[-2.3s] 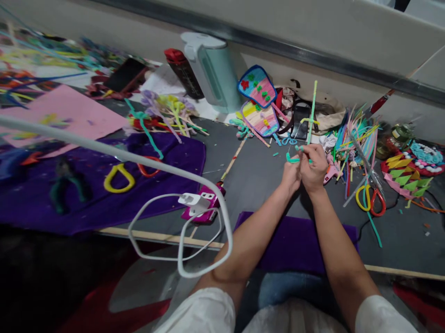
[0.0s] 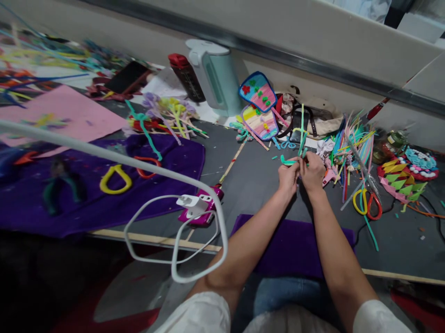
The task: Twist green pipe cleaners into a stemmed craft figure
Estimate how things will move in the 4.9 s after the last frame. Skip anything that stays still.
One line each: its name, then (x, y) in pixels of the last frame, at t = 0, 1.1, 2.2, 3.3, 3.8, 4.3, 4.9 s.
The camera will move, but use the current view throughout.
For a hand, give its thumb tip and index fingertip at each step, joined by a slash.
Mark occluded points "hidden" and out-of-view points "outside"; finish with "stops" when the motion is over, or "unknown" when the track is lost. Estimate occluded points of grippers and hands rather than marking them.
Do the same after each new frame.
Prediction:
green pipe cleaner figure with yellow-tipped stem: (301, 145) (301, 141) (296, 139) (293, 139) (292, 138) stops
left hand: (304, 161)/(300, 160) (303, 159)/(295, 161) (297, 157)/(291, 160) (295, 155)/(293, 158) (295, 154)/(291, 158) (295, 152)/(289, 160) (291, 153)/(289, 155)
right hand: (301, 157)/(300, 159) (303, 154)/(306, 153) (304, 155)/(302, 158) (306, 154)/(305, 156) (307, 155)/(316, 151) (312, 155)/(312, 156) (311, 153)/(312, 157)

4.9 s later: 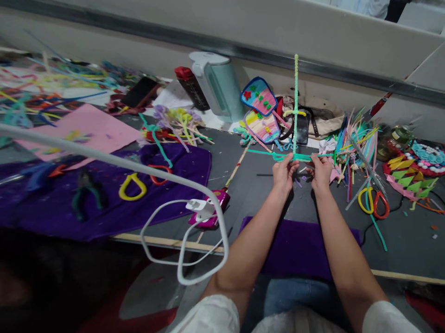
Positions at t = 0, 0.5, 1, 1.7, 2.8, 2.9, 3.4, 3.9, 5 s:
green pipe cleaner figure with yellow-tipped stem: (295, 136) (295, 138) (300, 138) (305, 138) (310, 134) (311, 133) (312, 132) (309, 134) (291, 135)
right hand: (313, 153)/(315, 156) (306, 157)/(309, 159) (301, 158)/(306, 160) (310, 153)/(313, 156) (316, 150)/(318, 154) (316, 149)/(318, 154) (318, 149)/(320, 154) (316, 150)/(317, 155) (312, 152)/(313, 155)

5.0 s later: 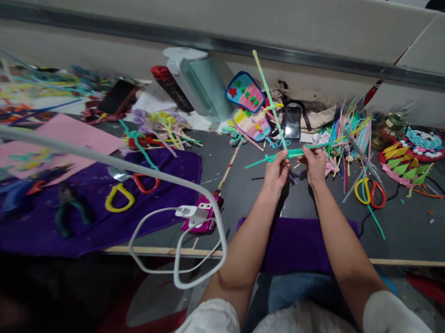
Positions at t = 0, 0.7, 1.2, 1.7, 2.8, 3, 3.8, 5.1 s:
green pipe cleaner figure with yellow-tipped stem: (280, 130) (278, 130) (289, 126) (293, 127) (284, 132) (284, 132) (283, 130) (298, 132)
right hand: (303, 147)/(305, 149) (309, 146)/(310, 151) (309, 146)/(315, 150) (309, 145)/(309, 146) (304, 150)/(306, 141) (303, 153)/(300, 149) (308, 147)/(312, 149) (310, 150)/(310, 150)

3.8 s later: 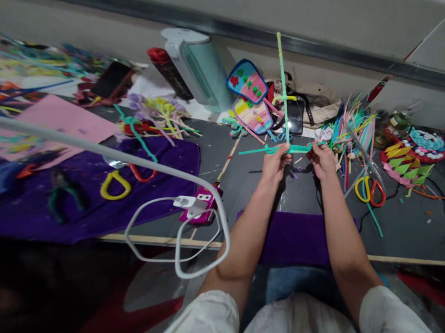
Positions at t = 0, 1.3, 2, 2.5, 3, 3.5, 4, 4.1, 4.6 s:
green pipe cleaner figure with yellow-tipped stem: (286, 124) (302, 126) (291, 125) (296, 125) (296, 125) (302, 128) (290, 123) (289, 123) (298, 125)
right hand: (311, 142)/(315, 145) (312, 146)/(312, 145) (310, 147)/(305, 141) (308, 149)/(303, 147) (311, 145)/(307, 141) (310, 148)/(308, 146) (314, 141)/(317, 145) stops

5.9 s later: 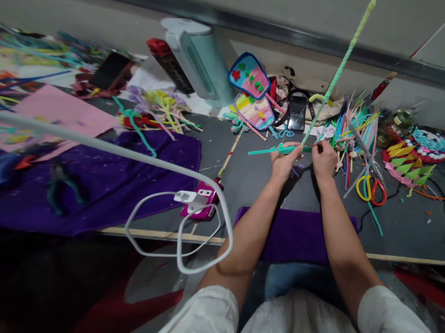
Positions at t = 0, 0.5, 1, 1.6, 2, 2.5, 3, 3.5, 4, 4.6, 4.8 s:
green pipe cleaner figure with yellow-tipped stem: (312, 125) (310, 125) (309, 125) (294, 124) (294, 126) (293, 125) (298, 125) (304, 125) (295, 124) stops
left hand: (303, 145)/(300, 146) (303, 145)/(300, 147) (302, 145)/(298, 147) (293, 144)/(290, 145) (294, 145)/(291, 145) (293, 144)/(290, 144) (296, 145)/(293, 146) (298, 145)/(295, 145) (294, 145)/(291, 145) stops
right hand: (317, 145)/(313, 147) (317, 146)/(315, 146) (316, 147)/(314, 146) (310, 143)/(312, 144) (311, 147)/(305, 140) (313, 142)/(314, 143) (315, 143)/(320, 144) (314, 145)/(312, 147) (311, 140)/(311, 144) (309, 147)/(307, 145) (312, 144)/(312, 144)

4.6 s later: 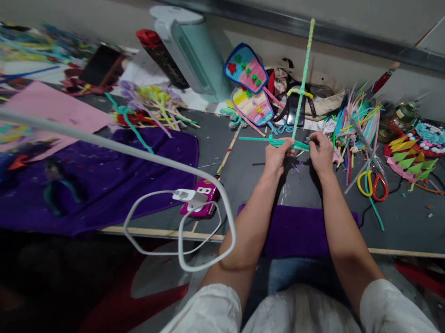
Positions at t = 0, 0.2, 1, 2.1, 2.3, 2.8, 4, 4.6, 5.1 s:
right hand: (309, 142)/(307, 140) (312, 139)/(312, 139) (315, 137)/(319, 139) (314, 140)/(312, 144) (314, 139)/(314, 142) (314, 141)/(312, 142) (311, 142)/(306, 140) (316, 135)/(319, 136) (316, 137)/(320, 137)

